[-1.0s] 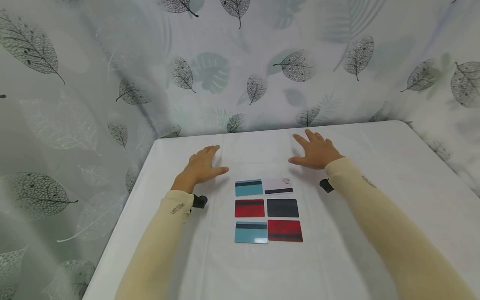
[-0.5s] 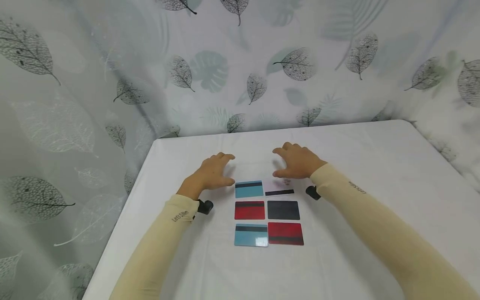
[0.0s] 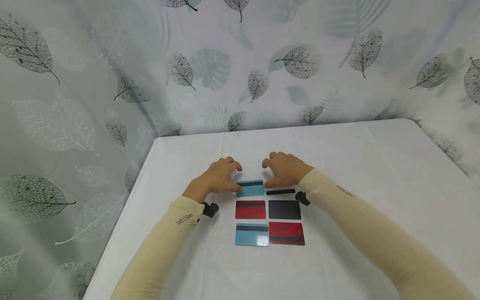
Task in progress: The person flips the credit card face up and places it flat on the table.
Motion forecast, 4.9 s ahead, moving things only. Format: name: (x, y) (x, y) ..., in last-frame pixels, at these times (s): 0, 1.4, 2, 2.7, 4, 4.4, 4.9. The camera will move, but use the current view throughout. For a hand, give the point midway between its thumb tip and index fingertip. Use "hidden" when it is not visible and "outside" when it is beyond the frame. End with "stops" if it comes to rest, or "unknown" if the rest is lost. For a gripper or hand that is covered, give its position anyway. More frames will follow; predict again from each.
right hand: (266, 178) (260, 188) (260, 189) (258, 187) (256, 184) stops

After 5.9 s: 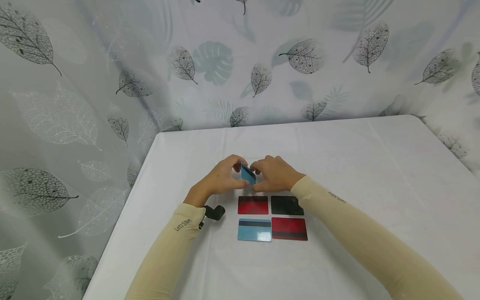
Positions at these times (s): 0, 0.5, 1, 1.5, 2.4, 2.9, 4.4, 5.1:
left hand: (249, 175) (250, 174) (251, 175) (251, 174) (253, 176) (251, 178) (247, 184) (245, 185)

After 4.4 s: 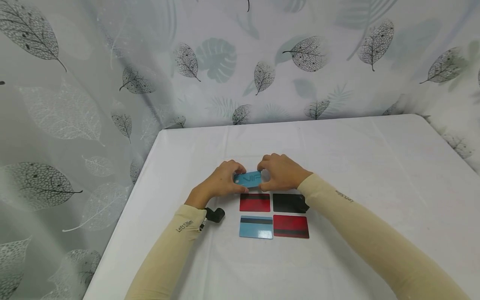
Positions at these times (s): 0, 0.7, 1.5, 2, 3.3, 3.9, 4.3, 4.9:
left hand: (249, 182) (247, 183) (248, 183) (248, 184) (276, 181) stops
right hand: (261, 179) (260, 181) (260, 182) (261, 182) (283, 182) (292, 181) stops

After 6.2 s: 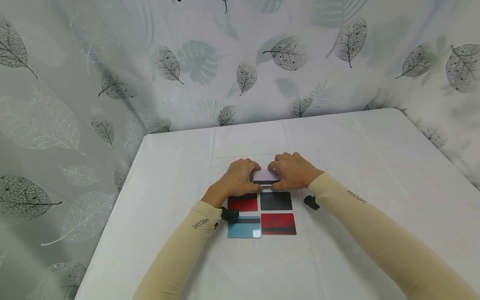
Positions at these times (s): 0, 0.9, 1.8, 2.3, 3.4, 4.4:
right hand: (273, 179) (271, 179) (267, 177) (266, 175) (269, 168) (274, 173)

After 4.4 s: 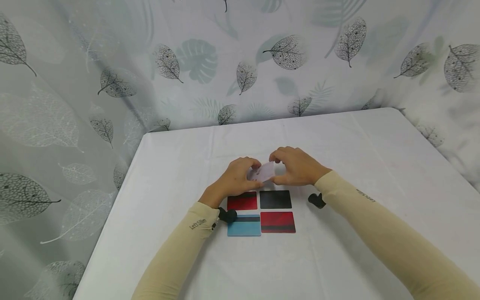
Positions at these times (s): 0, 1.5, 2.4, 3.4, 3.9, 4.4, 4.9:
left hand: (264, 175) (260, 180) (261, 180) (244, 192) (241, 199) stops
right hand: (274, 171) (277, 178) (280, 179) (263, 189) (256, 196) (254, 198) (254, 201)

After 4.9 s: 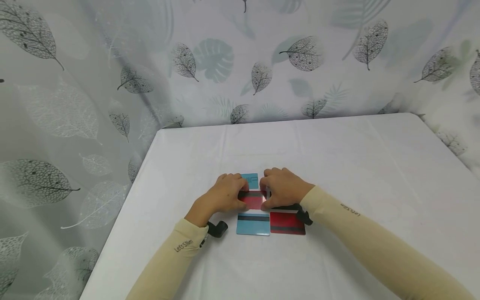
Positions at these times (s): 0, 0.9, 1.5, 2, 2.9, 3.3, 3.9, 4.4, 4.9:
red card with magnetic stripe: (252, 200) (252, 199) (252, 198) (252, 196) (250, 193) (250, 191) (250, 190) (246, 188) (247, 185)
left hand: (250, 200) (249, 200) (250, 198) (247, 198) (247, 192) (249, 190) (253, 190) stops
right hand: (265, 201) (262, 200) (263, 199) (263, 197) (258, 196) (256, 197) (255, 195) (255, 189) (253, 184)

